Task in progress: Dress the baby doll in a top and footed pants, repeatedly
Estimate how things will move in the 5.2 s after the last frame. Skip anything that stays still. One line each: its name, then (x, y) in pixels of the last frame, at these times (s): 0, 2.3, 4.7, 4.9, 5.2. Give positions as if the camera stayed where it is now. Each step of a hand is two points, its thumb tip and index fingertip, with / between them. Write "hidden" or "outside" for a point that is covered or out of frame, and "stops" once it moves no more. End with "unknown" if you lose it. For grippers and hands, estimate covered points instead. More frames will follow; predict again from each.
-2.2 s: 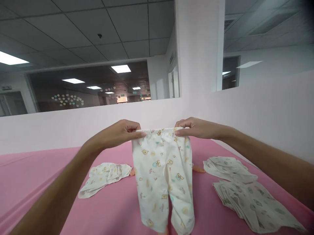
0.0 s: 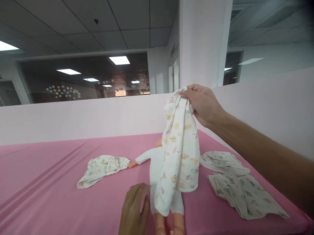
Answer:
yellow-print baby pants: (179, 150) (91, 186) stops
green-print baby top: (223, 163) (223, 163) (218, 154) (214, 152) (220, 142)
yellow-print baby top: (102, 168) (102, 168) hidden hidden (92, 165)
right hand: (182, 95)/(182, 94) (240, 184)/(236, 178) (216, 160)/(215, 155) (217, 152)/(220, 152) (227, 138)/(226, 140)

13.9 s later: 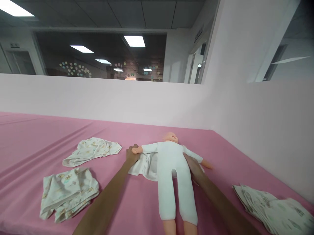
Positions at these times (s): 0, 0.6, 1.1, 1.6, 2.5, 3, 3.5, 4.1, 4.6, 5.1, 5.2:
green-print baby top: (147, 166) (140, 167) (144, 164) (139, 157) (149, 160) (150, 159) (154, 153) (154, 153) (198, 160) (198, 163) (197, 164)
baby doll: (172, 161) (173, 161) (173, 158) (171, 163) (170, 162) (171, 161) (171, 161) (173, 161) (167, 155) (163, 156) (164, 157)
left hand: (138, 152)/(139, 150) (138, 148)/(138, 147) (148, 135)/(148, 134) (159, 160)/(164, 156) unknown

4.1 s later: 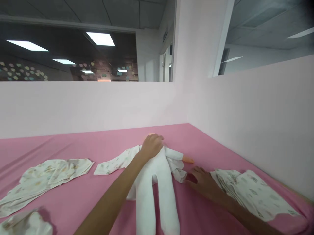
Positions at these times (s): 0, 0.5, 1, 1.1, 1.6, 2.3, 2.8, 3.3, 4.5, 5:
green-print baby top: (129, 160) (175, 163) (176, 164) (176, 165) (173, 168) (178, 159) (177, 160) (170, 158) (161, 159) (152, 170)
baby doll: (154, 166) (149, 160) (144, 163) (145, 163) (144, 163) (145, 164) (145, 165) (144, 164) (147, 168) (147, 168)
left hand: (160, 143)/(162, 141) (178, 160)/(174, 151) (174, 155)/(169, 148) (173, 153)/(172, 144) (179, 149)/(178, 142) (176, 150)/(172, 149) (176, 154)/(173, 150) (168, 152)/(168, 153) (135, 163)/(134, 162) (141, 153)/(139, 154)
right hand: (186, 180)/(191, 181) (196, 166)/(197, 170) unknown

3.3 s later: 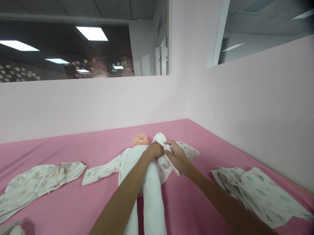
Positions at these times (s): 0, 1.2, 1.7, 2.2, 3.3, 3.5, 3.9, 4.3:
green-print baby top: (165, 160) (154, 162) (145, 175) stops
baby doll: (139, 166) (141, 172) stops
left hand: (164, 152)/(165, 153) (125, 168)/(125, 167) (132, 156)/(132, 156) (133, 149)/(129, 154) (127, 150)/(132, 146) (129, 147)/(133, 148) (137, 148)/(139, 150) (137, 148)/(138, 149)
right hand: (168, 151)/(164, 145) (161, 175)/(170, 181) (145, 158)/(149, 165) unknown

